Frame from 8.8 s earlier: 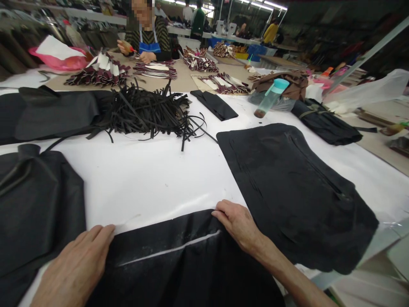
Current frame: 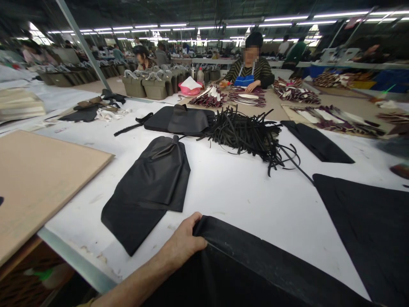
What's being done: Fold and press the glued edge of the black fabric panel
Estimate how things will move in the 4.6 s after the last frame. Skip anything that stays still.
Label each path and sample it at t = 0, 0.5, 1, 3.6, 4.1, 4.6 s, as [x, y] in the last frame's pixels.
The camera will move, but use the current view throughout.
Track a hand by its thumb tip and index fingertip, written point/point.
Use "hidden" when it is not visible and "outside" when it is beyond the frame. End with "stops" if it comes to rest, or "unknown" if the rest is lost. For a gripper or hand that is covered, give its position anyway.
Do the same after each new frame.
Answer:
black fabric panel with glued slit: [246, 273] [249, 283] [248, 281] [261, 246] stops
thin black fabric strip: [302, 171] [302, 171] [302, 171] [314, 170] [314, 185] outside
left hand: [208, 247]/[210, 232] [205, 243]/[208, 222] [194, 222]/[200, 207] unknown

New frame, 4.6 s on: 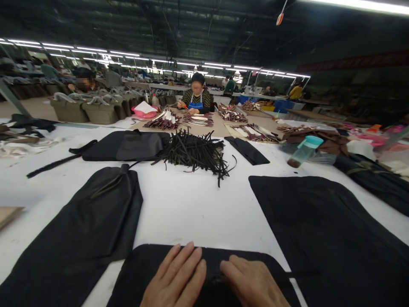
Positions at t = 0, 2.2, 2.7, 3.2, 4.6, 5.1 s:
thin black fabric strip: [259, 275] [211, 288] [212, 278] [211, 276] [205, 280] [207, 283]
right hand: [228, 274]/[227, 283] [266, 290]/outside [263, 284]/[268, 300] [261, 285]/[270, 300] unknown

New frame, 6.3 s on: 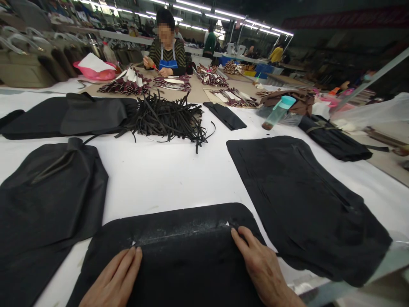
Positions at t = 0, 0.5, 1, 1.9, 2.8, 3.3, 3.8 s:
thin black fabric strip: [192, 240] [220, 278] [179, 270] [181, 230] [186, 226] [192, 225] [191, 226]
left hand: [115, 281]/[147, 252] [167, 294]/[185, 276] [139, 269]/[140, 296] [127, 237]/[129, 246] [127, 251]/[146, 234] unknown
right hand: [251, 247]/[232, 229] [214, 277]/[214, 277] [222, 256]/[216, 267] [227, 219]/[232, 227] [228, 214]/[232, 225] [230, 217]/[233, 226] [230, 217]/[233, 223]

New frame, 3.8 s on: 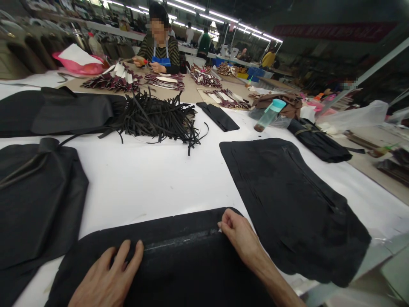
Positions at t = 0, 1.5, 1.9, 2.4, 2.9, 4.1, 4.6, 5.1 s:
black fabric panel with glued slit: [179, 266] [179, 266] [179, 266] [179, 266] [179, 266] [175, 275] [171, 279] [174, 275]
thin black fabric strip: [181, 235] [179, 237] [174, 240] stops
right hand: [222, 223]/[226, 229] [216, 246]/[199, 229] [227, 240]/[210, 231] [235, 231]/[220, 220] [227, 238]/[211, 228] [169, 257]/[159, 268] [170, 256]/[158, 265] [202, 250]/[201, 258]

